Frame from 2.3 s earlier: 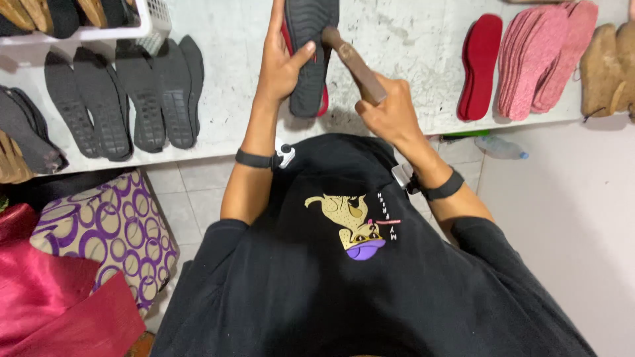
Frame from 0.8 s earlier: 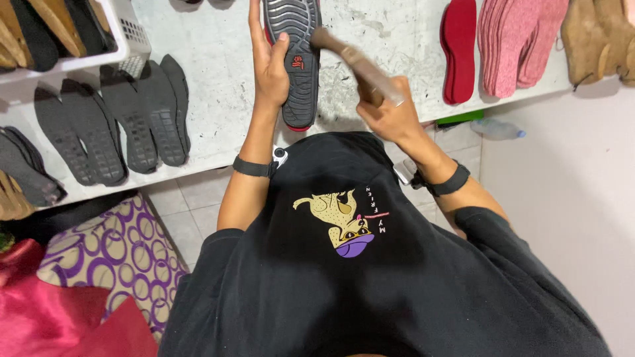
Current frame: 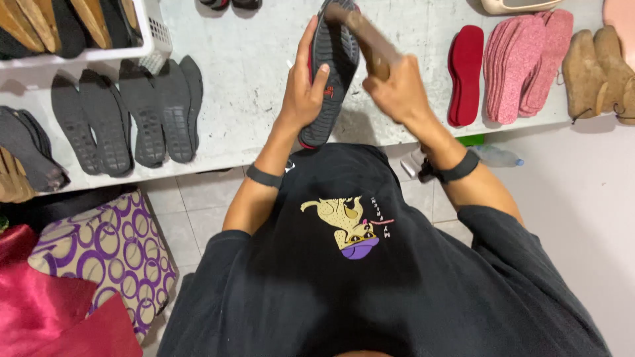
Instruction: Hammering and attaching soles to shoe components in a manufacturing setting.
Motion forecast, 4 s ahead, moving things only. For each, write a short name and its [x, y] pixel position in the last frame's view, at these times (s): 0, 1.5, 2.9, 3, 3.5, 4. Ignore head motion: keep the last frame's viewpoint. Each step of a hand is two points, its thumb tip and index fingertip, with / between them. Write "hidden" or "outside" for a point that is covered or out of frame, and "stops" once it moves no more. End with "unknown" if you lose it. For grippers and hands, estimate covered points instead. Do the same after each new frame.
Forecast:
wooden-handled hammer: [371, 46] [362, 127] [386, 55] [400, 24] [397, 29] [366, 76]
black ribbed sole with red insole attached: [330, 67] [322, 64] [331, 65] [330, 52] [343, 66] [342, 63]
left hand: [327, 62]/[313, 19] [304, 39]/[308, 43] [322, 50]/[298, 12] [323, 52]/[295, 13] [338, 68]/[322, 25] [333, 62]/[321, 20]
right hand: [371, 77]/[370, 63] [371, 148]/[377, 141] [382, 83]/[387, 76] [386, 74]/[388, 66] [389, 78]/[389, 72] [378, 105]/[376, 96]

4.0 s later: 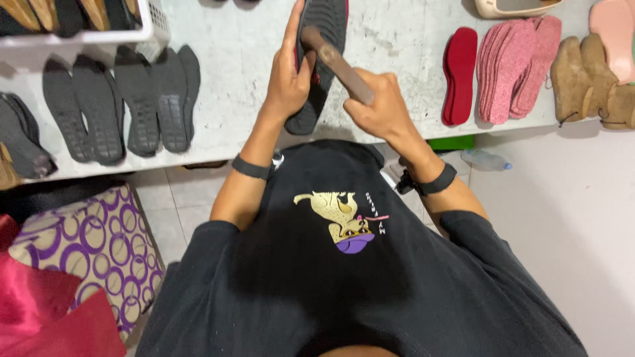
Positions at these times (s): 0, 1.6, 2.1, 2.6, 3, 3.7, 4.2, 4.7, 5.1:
wooden-handled hammer: [342, 69] [336, 88] [336, 128] [326, 131] [334, 111] [372, 71] [382, 55] [356, 70] [355, 69]
black ribbed sole with red insole attached: [319, 55] [297, 46] [299, 47] [301, 49] [303, 52] [308, 66] [321, 76] [314, 74] [308, 68]
left hand: [311, 54]/[299, 8] [282, 17]/[278, 15] unknown
right hand: [353, 100]/[352, 91] [349, 115]/[348, 107] [347, 143]/[349, 139] [338, 143]/[347, 139] [345, 129]/[350, 126] [366, 101]/[371, 100] [369, 72]/[372, 68] [350, 96]/[352, 79] [354, 97]/[350, 69]

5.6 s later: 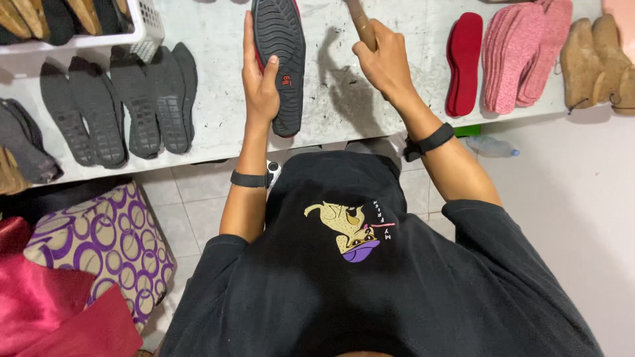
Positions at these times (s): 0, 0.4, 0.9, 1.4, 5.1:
wooden-handled hammer: [361, 22] [333, 56] [321, 61] [372, 98] [372, 98]
black ribbed sole with red insole attached: [281, 61] [254, 58] [246, 37] [233, 12] outside
left hand: [277, 58]/[249, 18] [250, 57]/[215, 18] [239, 39]/outside [228, 7]/outside outside
right hand: [360, 44]/[371, 47] [340, 70]/[349, 59] [311, 82]/[314, 62] [262, 72]/[244, 31] outside

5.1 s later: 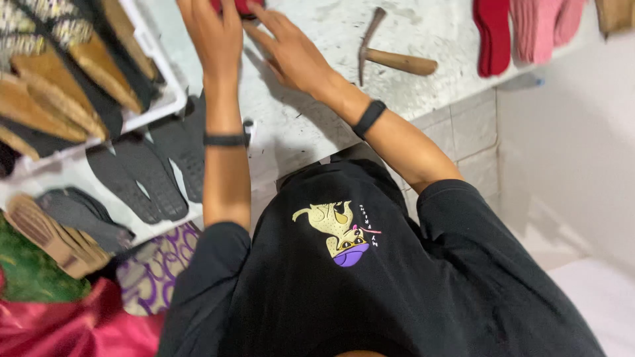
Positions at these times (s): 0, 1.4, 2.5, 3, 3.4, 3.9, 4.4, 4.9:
black ribbed sole with red insole attached: [238, 6] [473, 15] hidden hidden hidden hidden hidden hidden
red insole with gray underside: [492, 28] [519, 69] [359, 104] [351, 103] [352, 106] [350, 104] [349, 91] [363, 89]
left hand: [239, 0]/outside [521, 120]/[549, 94] [379, 145]/[371, 115] [364, 146]/[366, 115] [372, 140]/[357, 102] [372, 129]/[361, 97] [356, 142]/[352, 109] [294, 207]/[267, 200]
right hand: [270, 58]/[249, 24] [533, 122]/[557, 92] [389, 146]/[379, 107] [376, 141]/[370, 102] [379, 133]/[373, 96] [382, 130]/[376, 91] [379, 135]/[371, 94] [334, 164]/[312, 141]

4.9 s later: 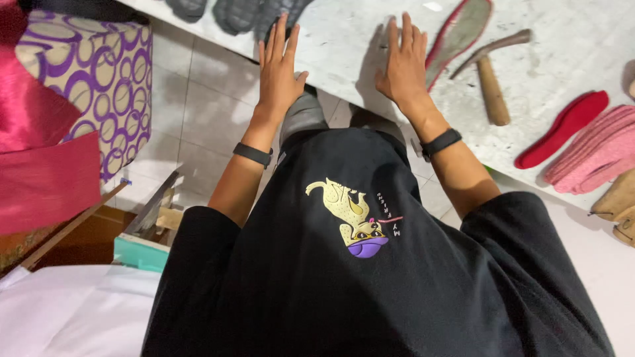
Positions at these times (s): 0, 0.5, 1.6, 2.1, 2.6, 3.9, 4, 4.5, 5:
red insole with gray underside: [453, 40] [453, 40] [453, 40] [453, 40] [453, 40] [453, 40] [453, 40] [472, 11] outside
black ribbed rubber outsole: [280, 14] hidden [219, 3] outside [252, 7] [513, 66] [509, 65] [505, 34] [504, 16]
left hand: [309, 71]/[299, 26] [261, 47]/[242, 4] [209, 17]/[206, 11] outside [247, 45]/outside [474, 88]/[495, 65] [473, 82]/[500, 57] [468, 63]/[484, 21] [469, 44]/outside
right hand: [382, 73]/[396, 20] [261, 37]/outside outside [230, 38]/[226, 16] outside [517, 76]/[554, 45] [513, 68]/[552, 41] [510, 33]/[541, 10] [509, 18]/outside

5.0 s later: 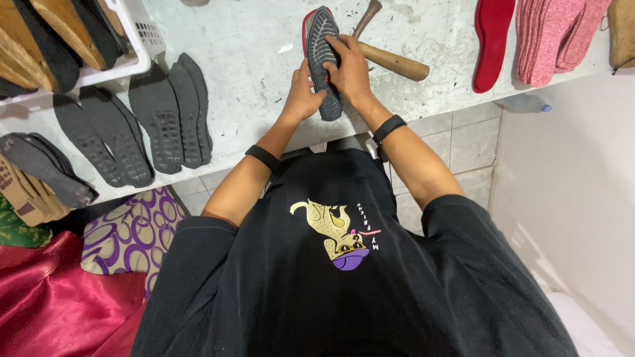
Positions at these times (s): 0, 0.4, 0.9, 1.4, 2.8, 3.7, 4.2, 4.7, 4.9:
wooden-handled hammer: [381, 58] [381, 58] [381, 58] [388, 27] [404, 87] [433, 52] [429, 78] [406, 88] [406, 96]
red insole with gray underside: [309, 42] [293, 40] [306, 38] [347, 46] [380, 42] [367, 47] [360, 35] [383, 28] hidden
black ribbed rubber outsole: [323, 63] [312, 62] [324, 52] [371, 73] [401, 91] [393, 102] [387, 88] [393, 71] [395, 72]
left hand: [324, 93]/[303, 59] [310, 74]/[290, 59] [326, 54]/[327, 48] [381, 99]/[385, 84] [410, 107]/[405, 111] [402, 119]/[397, 119] [401, 106]/[394, 106] [384, 66]/[400, 76] [383, 60]/[407, 65]
right hand: [326, 66]/[329, 38] [317, 65]/[315, 34] [335, 59]/[338, 21] [409, 44]/[412, 6] [445, 127]/[453, 120] [460, 106]/[462, 97] [457, 121]/[459, 112] [448, 128]/[456, 124] [446, 135]/[451, 127]

